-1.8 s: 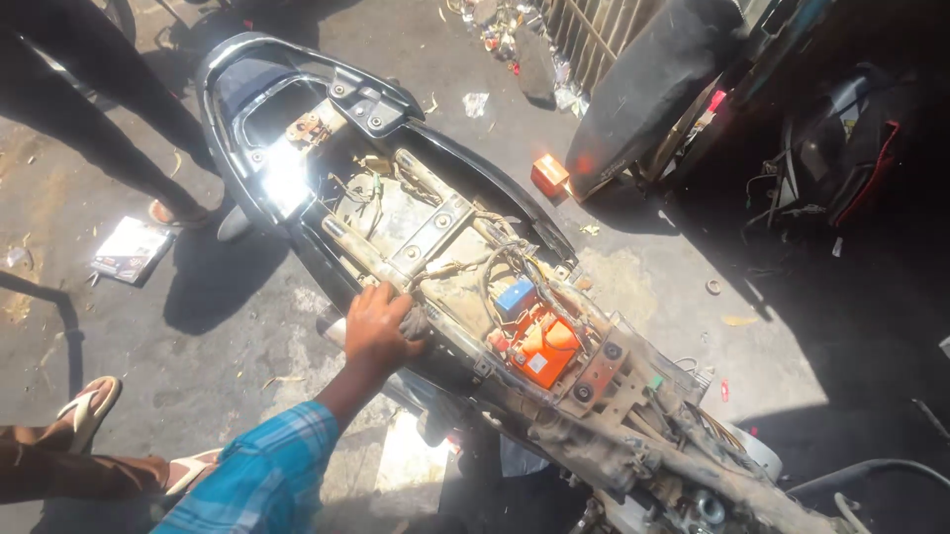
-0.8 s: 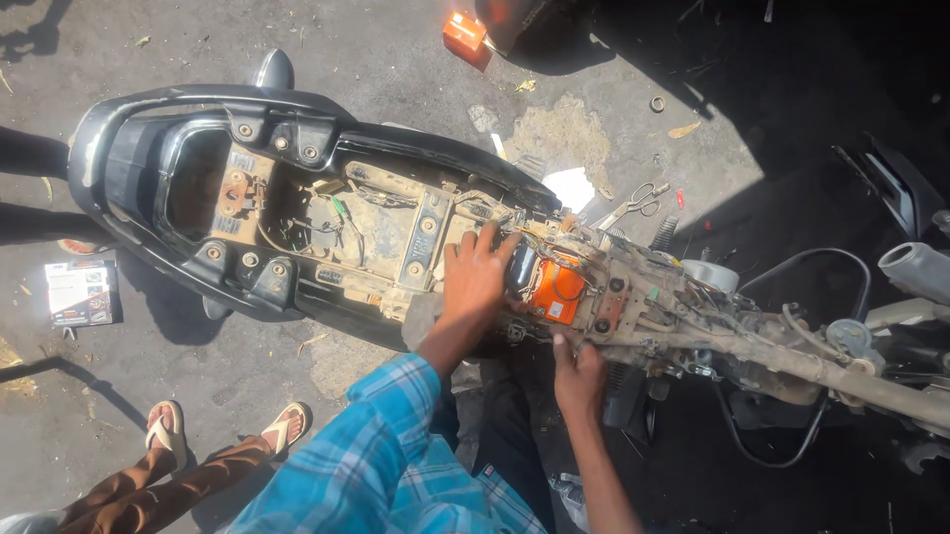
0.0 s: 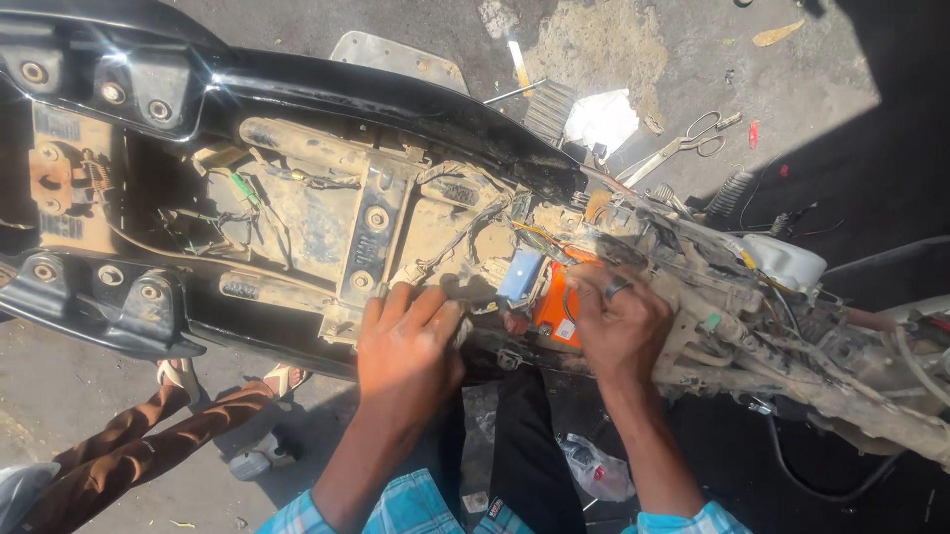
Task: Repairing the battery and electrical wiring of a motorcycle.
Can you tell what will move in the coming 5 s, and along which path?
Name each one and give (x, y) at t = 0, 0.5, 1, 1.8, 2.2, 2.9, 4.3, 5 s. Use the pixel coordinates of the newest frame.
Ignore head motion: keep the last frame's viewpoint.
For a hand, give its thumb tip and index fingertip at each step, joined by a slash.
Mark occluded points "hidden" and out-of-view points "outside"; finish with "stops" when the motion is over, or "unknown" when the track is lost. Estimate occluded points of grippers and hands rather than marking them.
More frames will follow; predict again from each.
grey sandpaper strip: (462, 335) (466, 358) (466, 335) (472, 316) (478, 321) (476, 331) (441, 354) (451, 372)
black battery cable with metal terminal: (572, 297) (561, 305) (533, 302) (535, 297) (539, 294) (532, 303) (514, 310) (518, 314)
left hand: (455, 347)/(467, 314) (489, 360)/(482, 352) (474, 338)/(482, 317) (473, 329)/(486, 297) (480, 331)/(500, 306) (471, 363)/(490, 325) (475, 355)/(472, 345) (463, 379)/(469, 344)
right hand: (568, 282)/(570, 274) (577, 331)/(572, 316) (530, 340)/(522, 327) (513, 328)/(511, 315) (535, 333)/(538, 322) (529, 344)/(527, 331) (530, 351)/(517, 339) (531, 363)/(519, 351)

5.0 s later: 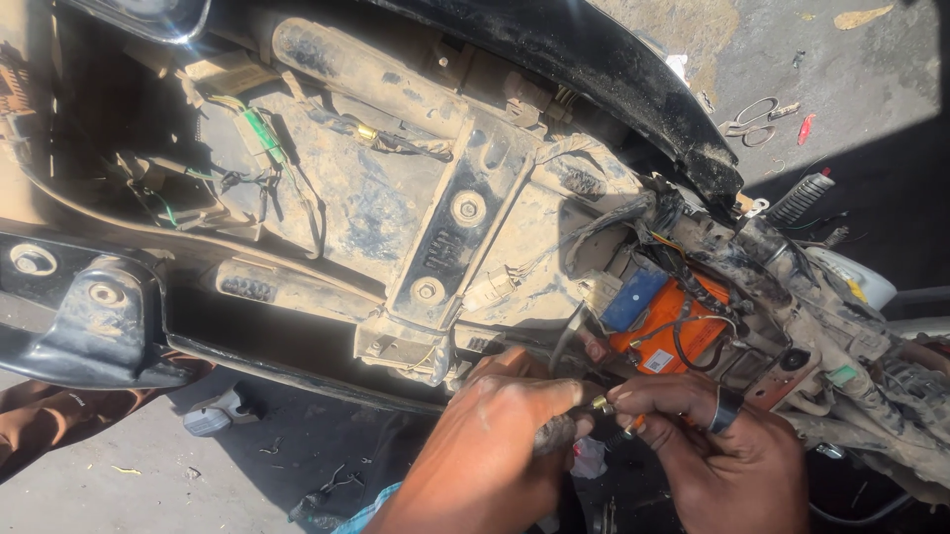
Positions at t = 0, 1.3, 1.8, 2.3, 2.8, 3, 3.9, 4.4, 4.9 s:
grey sandpaper strip: (555, 433) (555, 435) (520, 396) (546, 388) (587, 382) (579, 379) (608, 382) (616, 374) (620, 369)
black battery cable with metal terminal: (641, 355) (632, 351) (626, 340) (636, 335) (657, 323) (654, 316) (674, 335) (682, 331) (682, 333)
left hand: (573, 445)/(582, 397) (594, 441)/(601, 423) (562, 388)/(569, 362) (580, 381)/(590, 355) (611, 380)/(612, 367) (600, 380)/(611, 357) (620, 385)/(621, 376) (639, 371)/(628, 368) (636, 370)/(634, 363)
right hand: (644, 415)/(633, 401) (646, 435)/(622, 416) (721, 378)/(695, 366) (725, 350)/(684, 345) (645, 331)/(657, 343) (636, 329)/(627, 326) (661, 350)/(647, 343) (671, 351)/(662, 346) (678, 350)/(664, 342)

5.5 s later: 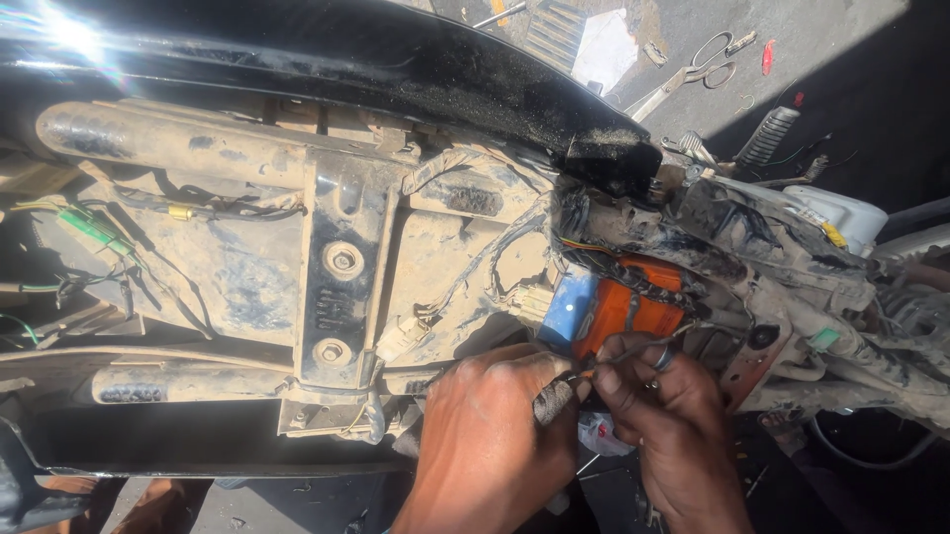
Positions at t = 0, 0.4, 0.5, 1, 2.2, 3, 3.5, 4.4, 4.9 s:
grey sandpaper strip: (552, 402) (553, 404) (551, 396) (549, 403) (557, 427) (556, 401) (563, 402) (579, 380) (570, 374)
black battery cable with metal terminal: (623, 356) (624, 354) (625, 347) (623, 353) (637, 361) (632, 355) (627, 356) (629, 331) (623, 327)
left hand: (574, 399)/(578, 390) (578, 401)/(582, 387) (572, 397)/(576, 388) (575, 407)/(585, 386) (582, 429)/(601, 390) (577, 402)/(587, 382) (581, 406)/(601, 370) (610, 366)/(606, 332) (603, 359)/(597, 323)
right hand: (605, 371)/(604, 353) (613, 373)/(608, 360) (613, 381)/(597, 360) (625, 379)/(596, 371) (636, 367)/(601, 365) (642, 359)/(606, 357) (626, 374)/(605, 358) (709, 373)/(716, 351) (685, 366)/(695, 344)

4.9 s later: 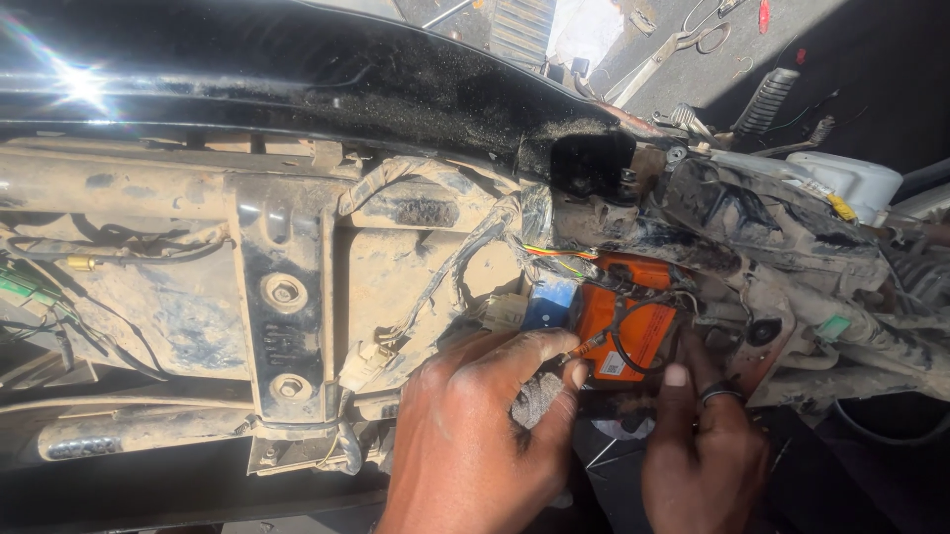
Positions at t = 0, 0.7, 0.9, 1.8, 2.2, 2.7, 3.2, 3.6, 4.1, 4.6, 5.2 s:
grey sandpaper strip: (536, 400) (525, 397) (524, 398) (498, 397) (429, 424) outside outside outside outside hidden outside
small metal pin tool: hidden hidden hidden hidden hidden (572, 466) outside outside outside hidden (93, 401)
left hand: (570, 382)/(564, 341) (560, 381)/(555, 347) (557, 380)/(555, 345) (539, 389)/(504, 348) (447, 396)/(443, 349) (476, 523)/(450, 474) outside outside unknown
right hand: (674, 372)/(685, 345) (654, 358)/(694, 329) (653, 347)/(700, 324) (654, 399)/(667, 367) (636, 408)/(640, 371) (599, 456)/(577, 409) outside outside outside unknown

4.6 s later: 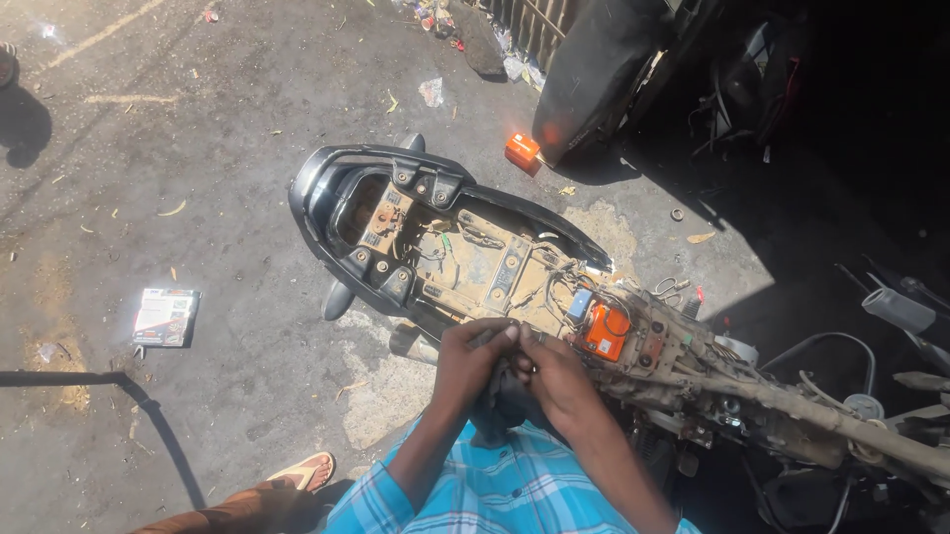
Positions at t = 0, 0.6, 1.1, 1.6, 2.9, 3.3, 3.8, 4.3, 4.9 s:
grey sandpaper strip: (502, 398) (431, 289) (425, 268) (436, 270) (448, 273) (447, 271) (441, 268) (438, 276) (459, 253)
small metal pin tool: (521, 340) (496, 238) (498, 253) (488, 224) (465, 214) (463, 212) (473, 224) (477, 223) (482, 230)
left hand: (512, 328)/(520, 326) (468, 237)/(467, 214) (457, 214)/(461, 211) (450, 221)/(460, 208) (467, 222)/(464, 217) (463, 218)/(464, 214) (460, 211)/(460, 204) (468, 220)/(470, 218) (467, 235)/(479, 222)
right hand: (526, 324)/(512, 335) (503, 249)/(500, 236) (508, 253)/(502, 254) (495, 217)/(493, 216) (470, 209)/(471, 206) (467, 210)/(470, 206) (481, 221)/(488, 220) (484, 222)/(485, 218) (492, 231)/(492, 230)

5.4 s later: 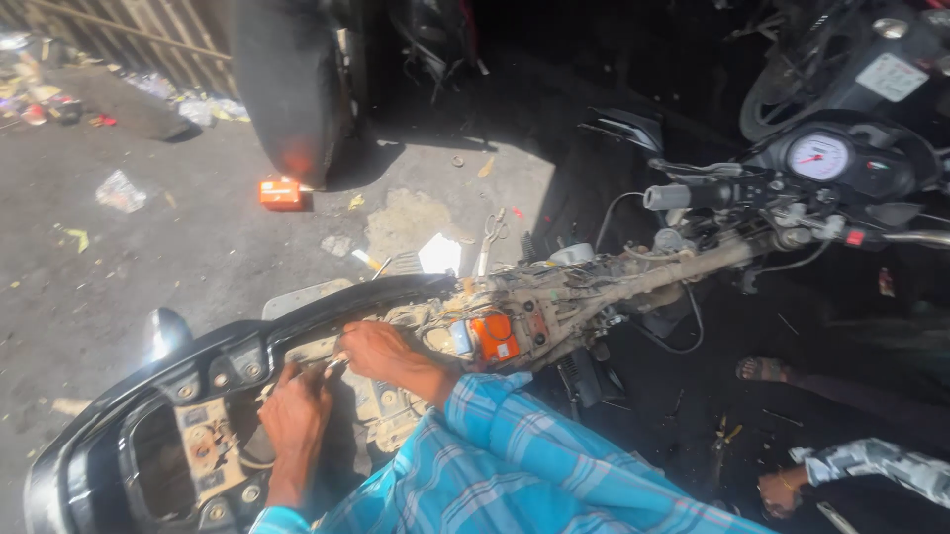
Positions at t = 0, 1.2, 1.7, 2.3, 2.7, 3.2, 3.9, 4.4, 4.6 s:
grey sandpaper strip: (335, 423) (328, 443) (330, 439) (323, 440) (327, 438) (326, 435) (326, 433) (327, 430) (334, 431)
left hand: (329, 375)/(326, 363) (319, 387)/(320, 375) (318, 384)/(321, 372) (313, 385)/(318, 370) (316, 390)/(320, 369) (316, 392)/(320, 375) (320, 396)/(322, 377) (318, 377)/(318, 371) (336, 375)/(330, 361)
right hand: (353, 355)/(344, 353) (341, 369)/(335, 364) (340, 369)/(344, 360) (337, 369)/(351, 362) (336, 369)/(334, 360) (340, 372)/(351, 359) (340, 374)/(354, 366) (338, 372)/(353, 362) (371, 354)/(384, 351)

